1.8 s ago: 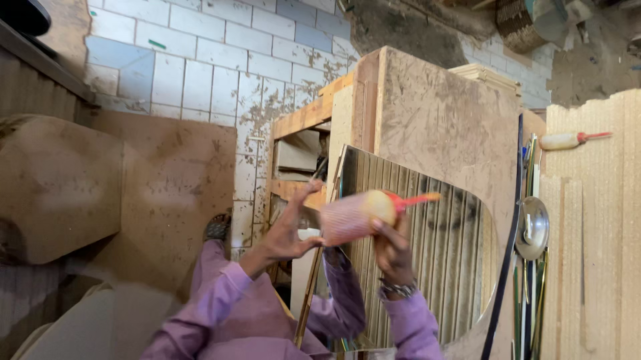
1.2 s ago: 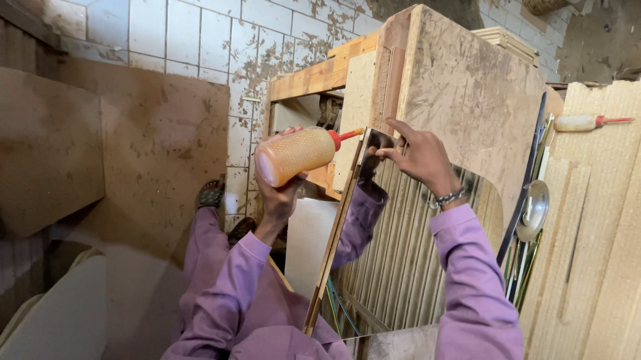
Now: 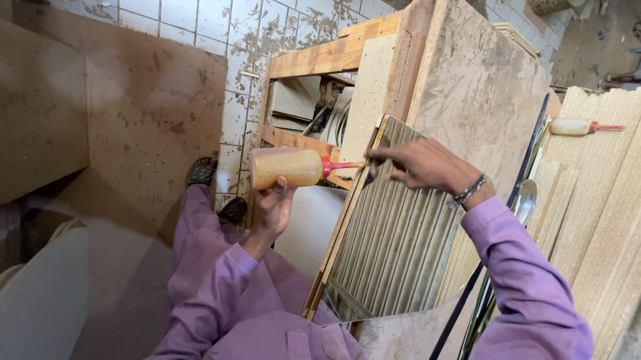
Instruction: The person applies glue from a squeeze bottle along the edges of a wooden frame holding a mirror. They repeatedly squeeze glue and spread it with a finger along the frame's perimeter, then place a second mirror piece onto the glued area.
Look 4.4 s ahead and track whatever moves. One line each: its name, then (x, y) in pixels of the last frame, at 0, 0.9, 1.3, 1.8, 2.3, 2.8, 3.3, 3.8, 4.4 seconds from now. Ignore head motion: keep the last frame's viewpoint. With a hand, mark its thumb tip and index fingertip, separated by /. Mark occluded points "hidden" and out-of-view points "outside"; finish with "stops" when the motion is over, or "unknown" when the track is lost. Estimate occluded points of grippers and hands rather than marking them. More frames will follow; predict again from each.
large glue squeeze bottle with red nozzle: (292, 167) (294, 195) (290, 226) (283, 265) (267, 278) (275, 281) (271, 331) (269, 325) (260, 302)
left hand: (282, 181)/(279, 156) (290, 209)/(281, 176) (278, 238)/(273, 217) (272, 278)/(268, 254) (264, 299)/(263, 269) (277, 306)/(264, 277) (288, 357)/(257, 306) (269, 347)/(254, 303) (258, 319)/(255, 282)
right hand: (388, 178)/(370, 151) (384, 200)/(364, 169) (394, 232)/(366, 206) (393, 260)/(358, 245) (401, 216)/(387, 192) (432, 151)/(404, 148) (398, 223)/(369, 216) (356, 323)/(343, 282) (372, 311)/(356, 289)

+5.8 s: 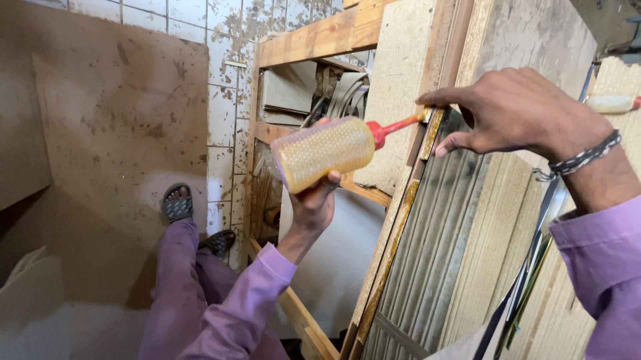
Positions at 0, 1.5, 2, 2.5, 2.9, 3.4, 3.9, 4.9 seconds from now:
large glue squeeze bottle with red nozzle: (329, 152) (296, 281) (284, 318) (256, 355) (276, 331) (273, 304) (261, 304) outside
left hand: (339, 174)/(313, 125) (293, 304)/(285, 255) (280, 341)/(274, 290) outside/(245, 325) outside/(260, 300) (265, 331)/(262, 284) (250, 321)/(253, 283) outside
right hand: (439, 158)/(427, 97) (428, 270)/(400, 213) (413, 317)/(381, 263) (424, 292)/(397, 251) (471, 220)/(431, 211) (434, 261)/(395, 243) (421, 295)/(382, 261) outside/(382, 358)

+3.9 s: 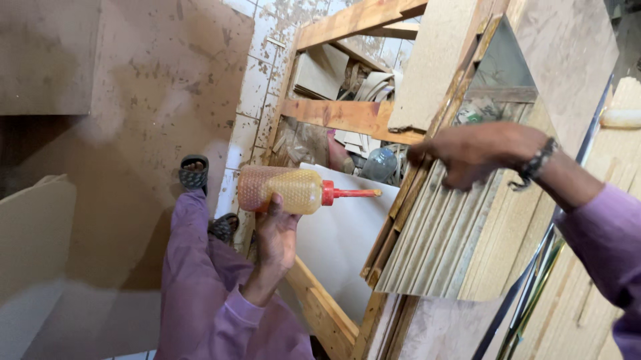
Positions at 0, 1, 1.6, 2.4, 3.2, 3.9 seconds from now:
large glue squeeze bottle with red nozzle: (285, 190) (294, 351) (284, 352) outside (386, 241) outside
left hand: (276, 196)/(277, 175) (295, 359)/(271, 302) (275, 334)/(270, 282) (241, 278)/(258, 246) (311, 182)/(338, 190) (372, 292)/(360, 315)
right hand: (444, 179)/(405, 158) (429, 291)/(404, 232) (431, 336)/(398, 293) (409, 257)/(382, 236) (470, 151)/(451, 122) (383, 346)/(424, 341)

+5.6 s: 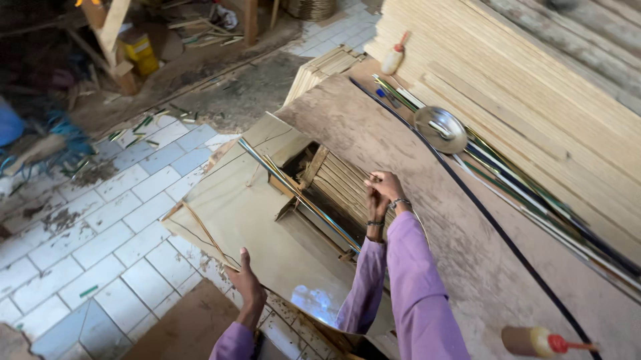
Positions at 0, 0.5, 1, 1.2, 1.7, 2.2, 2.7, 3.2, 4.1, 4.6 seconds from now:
large glue squeeze bottle with red nozzle: (531, 342) (531, 342) (531, 342) (531, 342) (495, 323) (248, 357) outside (64, 221) (116, 254) (155, 291)
arched mirror on wooden backing: (290, 225) (309, 245) (313, 234) (320, 242) (328, 247) (292, 214) stops
left hand: (243, 251)/(231, 250) (254, 247)/(245, 243) (282, 274)/(249, 266) (289, 287)/(258, 276) (290, 284)/(257, 275) (319, 344)/(264, 312) (155, 231)/(113, 240) (162, 243)/(144, 247) (190, 266)/(186, 266) (214, 291)/(208, 288)
right hand: (362, 182)/(368, 177) (387, 203)/(395, 204) (396, 233)/(415, 214) (456, 313)/(477, 307) (477, 311)/(516, 304) (327, 299)/(310, 265) (193, 184)/(179, 160) (186, 183)/(165, 173) (228, 164)/(193, 183) (253, 187)/(222, 208)

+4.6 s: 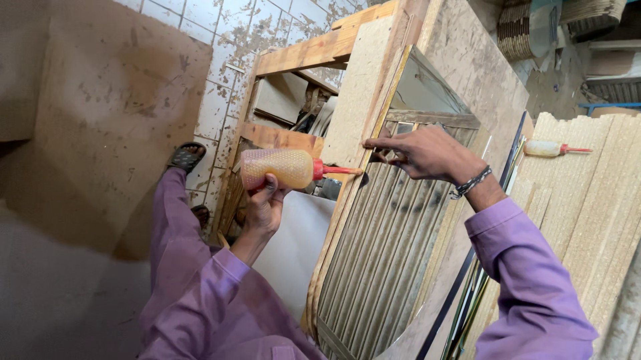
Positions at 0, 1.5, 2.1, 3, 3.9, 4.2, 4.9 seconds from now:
large glue squeeze bottle with red nozzle: (281, 169) (291, 221) (271, 256) (264, 304) (261, 277) (264, 271) (245, 221)
left hand: (272, 175)/(267, 161) (295, 212)/(279, 197) (264, 241)/(266, 219) (256, 284)/(268, 263) (252, 256)/(262, 236) (252, 251)/(264, 240) (229, 202)/(249, 199)
right hand: (403, 163)/(365, 142) (400, 177)/(384, 148) (386, 234)/(350, 218) (378, 293)/(338, 280) (381, 240)/(354, 227) (360, 256)/(335, 239) (358, 216)/(353, 197)

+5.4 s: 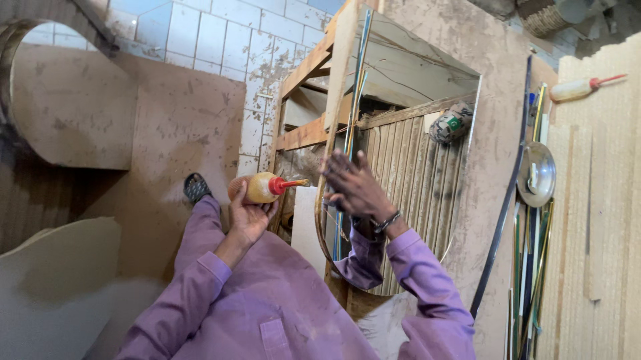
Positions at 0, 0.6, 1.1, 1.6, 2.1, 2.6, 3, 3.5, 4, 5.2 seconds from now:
large glue squeeze bottle with red nozzle: (256, 188) (264, 88) (295, 36) (298, 65) (297, 105) (303, 145) (307, 177) (301, 179) (319, 178) (307, 230)
left hand: (242, 182)/(261, 181) (273, 104)/(257, 88) (306, 42)/(283, 27) (298, 66)/(293, 59) (296, 110)/(292, 104) (298, 147)/(296, 141) (300, 179)/(300, 172) (301, 185)/(293, 171) (334, 186)/(305, 162) (305, 237)/(299, 218)
right hand: (330, 197)/(320, 166) (366, 87)/(353, 57) (376, 46)/(373, 8) (377, 57)/(358, 25) (383, 84)/(356, 56) (390, 126)/(361, 101) (394, 157)/(366, 131) (395, 186)/(373, 151) (408, 174)/(386, 149) (395, 229)/(366, 194)

